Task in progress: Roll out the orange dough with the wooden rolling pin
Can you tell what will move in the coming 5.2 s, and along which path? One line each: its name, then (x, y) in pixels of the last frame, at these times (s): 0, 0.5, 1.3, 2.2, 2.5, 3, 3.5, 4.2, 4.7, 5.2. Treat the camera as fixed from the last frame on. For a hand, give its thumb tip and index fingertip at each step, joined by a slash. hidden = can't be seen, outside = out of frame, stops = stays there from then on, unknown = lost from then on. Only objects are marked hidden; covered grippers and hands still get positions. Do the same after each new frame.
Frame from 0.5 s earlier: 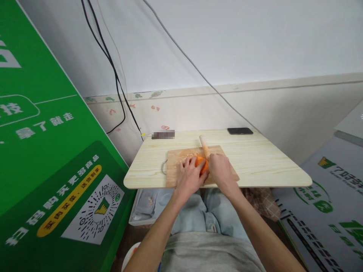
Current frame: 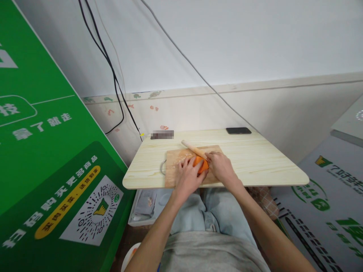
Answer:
wooden rolling pin: (198, 152) (196, 153) (197, 152) (198, 156) (199, 155) (199, 157) (200, 162) (201, 168) (198, 157) (198, 155)
left hand: (205, 170)/(204, 162) (205, 170)/(202, 162) (204, 172)/(204, 162) (184, 150)/(186, 146) (184, 151)/(189, 144) (190, 148)/(188, 143) (189, 156)/(188, 149) (191, 165)/(189, 157) (189, 149)/(188, 142) (189, 147)/(187, 142)
right hand: (210, 159)/(205, 159) (209, 156)/(202, 154) (210, 156)/(204, 151) (210, 155)/(206, 156) (209, 149)/(204, 146) (207, 150)/(205, 142) (208, 157)/(207, 149) (209, 166)/(207, 155) (207, 150)/(205, 143) (205, 148)/(204, 140)

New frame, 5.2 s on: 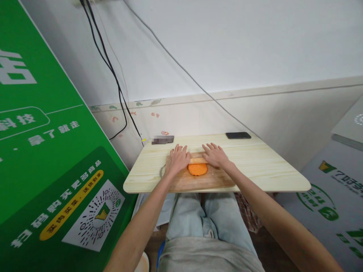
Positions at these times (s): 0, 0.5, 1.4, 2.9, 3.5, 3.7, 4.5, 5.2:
wooden rolling pin: (197, 160) (197, 165) (197, 164) (194, 171) (195, 166) (197, 162) (197, 161) (197, 167)
left hand: (188, 152)/(186, 147) (200, 177)/(195, 157) (195, 175)/(195, 158) (184, 163)/(186, 158) (186, 157)/(186, 150) (186, 153)/(186, 145) (186, 152)/(185, 148) (186, 158)/(186, 154)
right hand: (203, 153)/(203, 145) (206, 158)/(204, 152) (206, 160)/(206, 160) (201, 169)/(202, 158) (201, 159)/(201, 154) (199, 155)/(199, 152) (204, 150)/(204, 148) (205, 160)/(204, 151)

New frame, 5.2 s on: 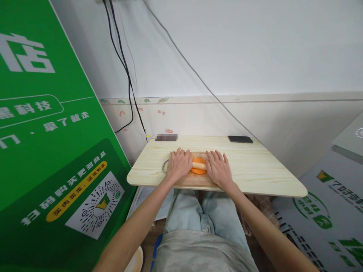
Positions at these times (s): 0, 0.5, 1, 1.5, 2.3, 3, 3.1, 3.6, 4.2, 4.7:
left hand: (189, 156)/(189, 153) (190, 156)/(190, 153) (189, 149)/(190, 144) (189, 150)/(190, 145) (188, 158)/(188, 150) (190, 153)/(190, 146) (190, 152)/(190, 145) (190, 148)/(190, 143) (191, 151)/(192, 149) (192, 156)/(193, 152)
right hand: (208, 160)/(207, 151) (207, 161)/(206, 152) (207, 152)/(206, 148) (208, 151)/(207, 147) (206, 160)/(206, 154) (206, 154)/(206, 148) (205, 152)/(205, 148) (205, 147)/(206, 148) (204, 152)/(205, 150) (206, 158)/(203, 153)

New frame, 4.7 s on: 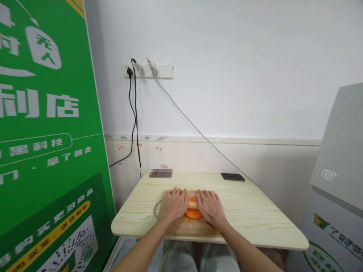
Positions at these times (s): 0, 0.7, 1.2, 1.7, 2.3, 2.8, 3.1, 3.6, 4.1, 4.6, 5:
left hand: (185, 194)/(186, 191) (185, 188)/(186, 184) (184, 184)/(184, 183) (185, 187)/(183, 185) (185, 191)/(184, 191) (185, 190)/(184, 191) (184, 190)/(183, 192) (184, 190)/(183, 191) (185, 192)/(184, 193) (185, 203)/(184, 194) (185, 188)/(183, 179)
right hand: (199, 198)/(197, 192) (197, 187)/(197, 183) (198, 184)/(199, 183) (197, 188)/(198, 186) (195, 193)/(197, 192) (195, 191)/(197, 193) (196, 191)/(198, 192) (196, 192)/(198, 192) (197, 193)/(198, 192) (197, 200)/(198, 195) (196, 188)/(197, 186)

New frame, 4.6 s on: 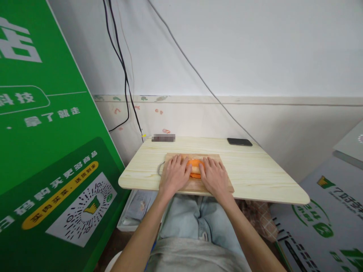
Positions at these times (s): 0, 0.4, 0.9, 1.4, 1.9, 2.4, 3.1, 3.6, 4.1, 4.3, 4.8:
wooden rolling pin: (195, 169) (196, 161) (195, 162) (195, 163) (194, 168) (195, 158) (194, 158) (193, 162) (193, 166) (192, 164) (194, 167)
left hand: (189, 164)/(188, 157) (189, 151)/(188, 143) (189, 153)/(188, 150) (188, 155)/(187, 149) (188, 160)/(187, 154) (188, 149)/(187, 143) (187, 149)/(186, 146) (186, 156)/(184, 151) (185, 158)/(185, 155) (186, 157)/(187, 152) (187, 162)/(187, 158)
right hand: (202, 162)/(203, 158) (201, 151)/(202, 149) (202, 153)/(204, 152) (202, 155)/(202, 150) (201, 159)/(204, 154) (199, 148)/(202, 148) (199, 149)/(199, 149) (200, 157)/(201, 153) (202, 160)/(203, 153) (201, 158)/(202, 152) (202, 162)/(203, 157)

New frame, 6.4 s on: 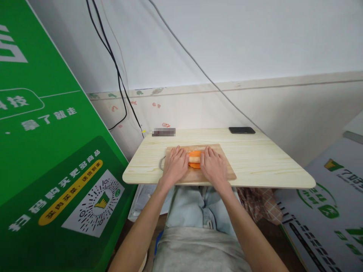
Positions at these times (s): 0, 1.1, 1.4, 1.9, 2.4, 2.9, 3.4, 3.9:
left hand: (187, 156)/(187, 153) (186, 157)/(187, 153) (187, 153)/(187, 151) (185, 159)/(183, 153) (186, 150)/(185, 150) (187, 149)/(186, 148) (187, 152)/(187, 151) (188, 153)/(189, 149)
right hand: (203, 154)/(205, 149) (204, 158)/(206, 153) (204, 152)/(205, 148) (209, 160)/(211, 152) (209, 154)/(210, 148) (208, 148)/(208, 144) (208, 149)/(208, 148) (210, 159)/(212, 155)

